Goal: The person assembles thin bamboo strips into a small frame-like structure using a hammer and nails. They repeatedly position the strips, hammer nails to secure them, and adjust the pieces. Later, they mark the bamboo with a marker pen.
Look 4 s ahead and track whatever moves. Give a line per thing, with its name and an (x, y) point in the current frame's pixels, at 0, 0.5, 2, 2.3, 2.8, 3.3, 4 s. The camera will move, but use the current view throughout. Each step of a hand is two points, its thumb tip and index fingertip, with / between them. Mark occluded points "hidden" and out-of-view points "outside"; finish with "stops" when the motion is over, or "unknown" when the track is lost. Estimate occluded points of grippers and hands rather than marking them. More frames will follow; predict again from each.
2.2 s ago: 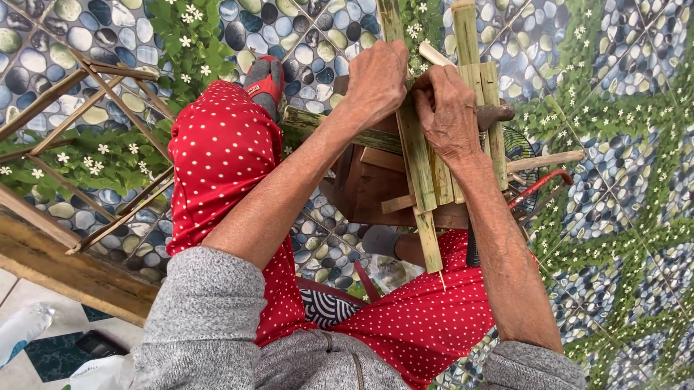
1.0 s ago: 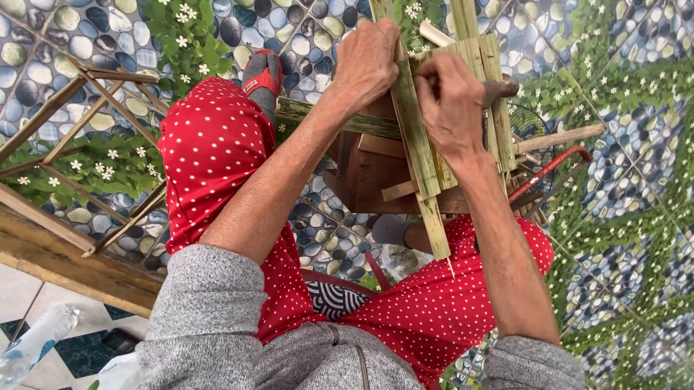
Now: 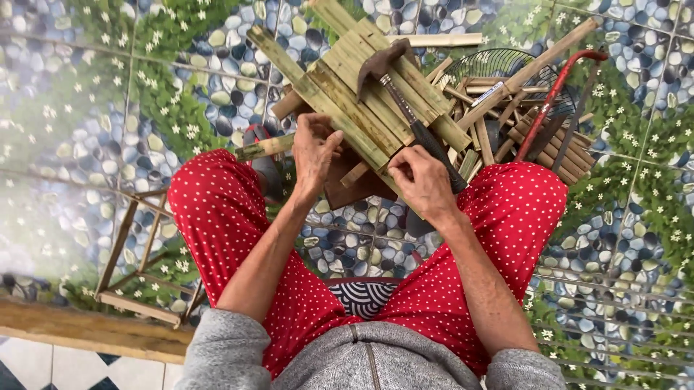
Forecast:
left hand: (340, 132)/(326, 119) (338, 125)/(316, 120) (342, 135)/(337, 128) (343, 136)/(329, 128) (344, 130)/(336, 133) (341, 131)/(337, 133) (323, 142)/(313, 129)
right hand: (393, 170)/(393, 166) (435, 126)/(435, 124) (400, 167)/(401, 165) (403, 165)/(401, 162) (403, 167)/(401, 161) (401, 167)/(401, 163) (455, 101)/(455, 98)

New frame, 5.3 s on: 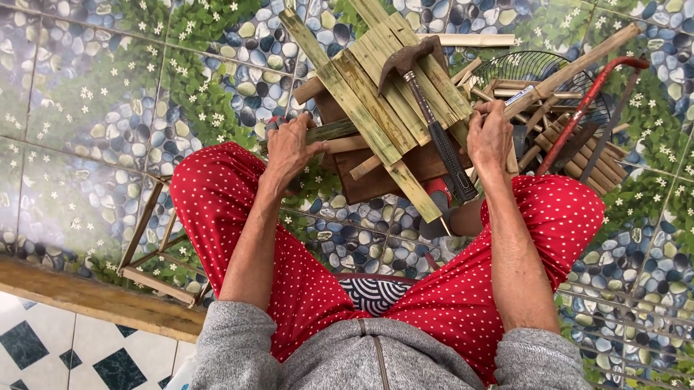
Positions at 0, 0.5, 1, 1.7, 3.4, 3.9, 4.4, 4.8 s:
slatted bamboo frame: (385, 95) (386, 93) (384, 92) (391, 86) (375, 76) (337, 66) (117, 121) (122, 248)
claw hammer with black grip: (427, 115) (427, 115) (427, 115) (427, 115) (440, 121) (308, 121) (162, 121) (151, 235)
flat green bamboo strip: (342, 92) (342, 93) (341, 88) (345, 81) (344, 81) (218, 120) (88, 161) (83, 282)
left hand: (329, 149)/(311, 131) (332, 132)/(316, 131) (325, 118)/(317, 127) (326, 110)/(321, 124) (327, 92)/(329, 118) (224, 21)/(235, 44) unknown
right hand: (473, 116)/(474, 113) (476, 114)/(477, 111) (480, 108)/(481, 108) (484, 103)/(487, 100) unknown

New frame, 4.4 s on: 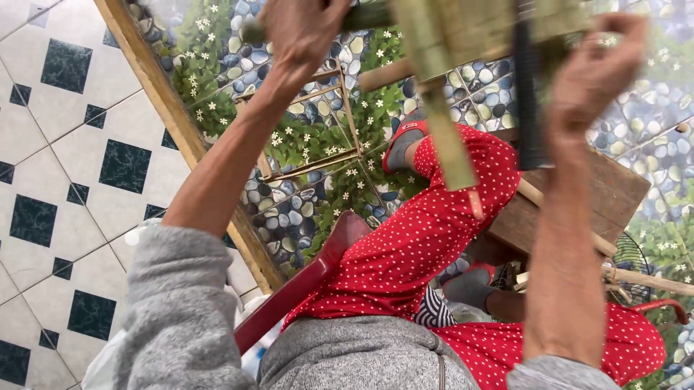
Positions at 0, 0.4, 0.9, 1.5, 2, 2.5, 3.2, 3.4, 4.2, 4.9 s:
slatted bamboo frame: (477, 27) (293, 92) (300, 123) (296, 121) (305, 114) stops
claw hammer with black grip: (528, 65) (337, 108) (332, 135) (332, 132) (333, 132) (334, 128) (333, 100) (400, 57) (599, 209) (611, 200)
flat green bamboo strip: (418, 27) (250, 87) (267, 128) (265, 122) (268, 126) (273, 128) (265, 130) (274, 98) (659, 150) (572, 210)
right hand: (600, 28)/(600, 22) (393, 81)/(395, 83) (373, 108)/(375, 110) (369, 109)/(371, 111) (385, 105)/(387, 106) (344, 149)/(346, 146) (335, 134)/(337, 132) (406, 137)/(407, 132) (593, 254)/(593, 253) (616, 226)/(627, 227)

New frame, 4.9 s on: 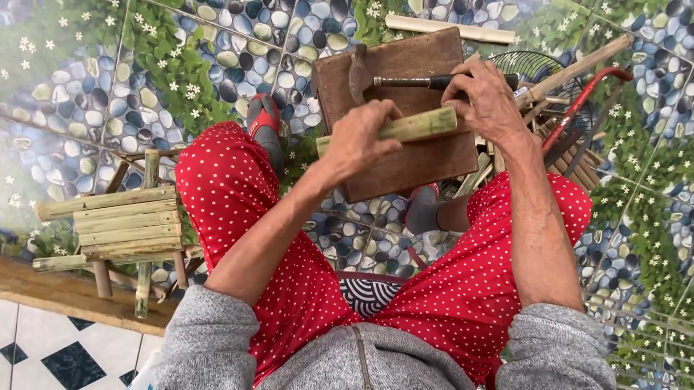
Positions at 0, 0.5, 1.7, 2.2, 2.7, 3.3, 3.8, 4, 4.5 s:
flat green bamboo strip: (388, 132) (395, 153) (394, 155) (395, 156) (400, 162) (357, 91) (361, 92) (371, 99) (370, 152)
left hand: (397, 146)/(396, 118) (402, 158)/(405, 149) (405, 168)/(411, 148) (404, 154)/(411, 147) (418, 162)/(419, 147) (334, 82)/(325, 75) (338, 85)/(328, 78) (359, 104)/(358, 118) (384, 163)/(390, 132)
right hand: (445, 105)/(453, 98) (453, 116)/(457, 114) (467, 145)/(461, 138) (466, 133)/(462, 126) (484, 107)/(473, 105) (442, 117)/(436, 116) (444, 103)/(440, 100) (448, 96)/(443, 97) (431, 121)/(427, 119)

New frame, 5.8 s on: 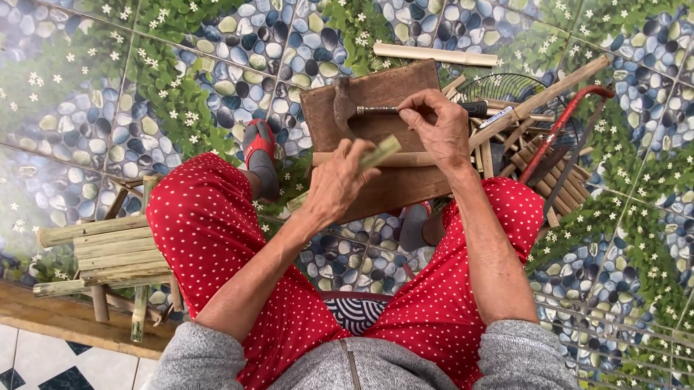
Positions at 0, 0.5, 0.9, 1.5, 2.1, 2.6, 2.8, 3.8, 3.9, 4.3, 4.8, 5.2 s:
left hand: (373, 168)/(371, 146) (368, 168)/(373, 147) (371, 173)/(380, 149) (379, 168)/(383, 148) (378, 167)/(382, 149) (376, 162)/(383, 145) (377, 165)/(382, 144) (385, 172)/(391, 153) (385, 172)/(391, 153) (385, 172)/(391, 152) (381, 171)/(385, 151) (381, 172)/(385, 151)
right hand: (398, 111)/(399, 108) (404, 149)/(405, 146) (405, 157)/(406, 153) (413, 155)/(413, 151) (412, 158)/(410, 154) (415, 146)/(413, 145) (416, 142)/(415, 143) (418, 134)/(418, 135) (418, 134)/(417, 135) (418, 135)/(417, 135) (408, 156)/(407, 153) (407, 158)/(405, 154)

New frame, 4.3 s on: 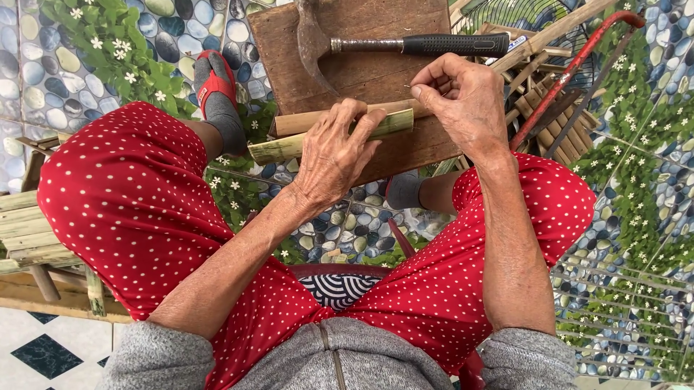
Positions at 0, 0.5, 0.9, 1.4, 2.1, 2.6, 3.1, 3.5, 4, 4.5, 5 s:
flat green bamboo strip: (331, 136) (324, 134) (323, 135) (322, 136) (329, 133) (329, 133) (330, 133) (334, 132) (339, 136) (345, 138) (345, 138)
small metal nail: (408, 86) hidden hidden hidden hidden hidden (388, 107) (393, 101) (402, 95) hidden hidden
left hand: (370, 138)/(379, 113) (365, 135)/(371, 110) (366, 135)/(371, 109) (365, 134)/(369, 109) (368, 134)/(373, 109) (364, 117)/(371, 104) (363, 119)/(370, 107) (358, 129)/(367, 115) (354, 135)/(363, 122) (378, 121)/(381, 104) (362, 107)/(374, 108)
right hand: (416, 88)/(415, 88) (401, 118)/(401, 113) (400, 119)/(398, 115) (400, 118)/(398, 114) (398, 119)/(399, 114) (402, 116)/(395, 118) (401, 110)/(396, 110) (404, 99)/(400, 100) (409, 95)/(409, 93) (403, 96)/(408, 88) (389, 96)/(397, 76)

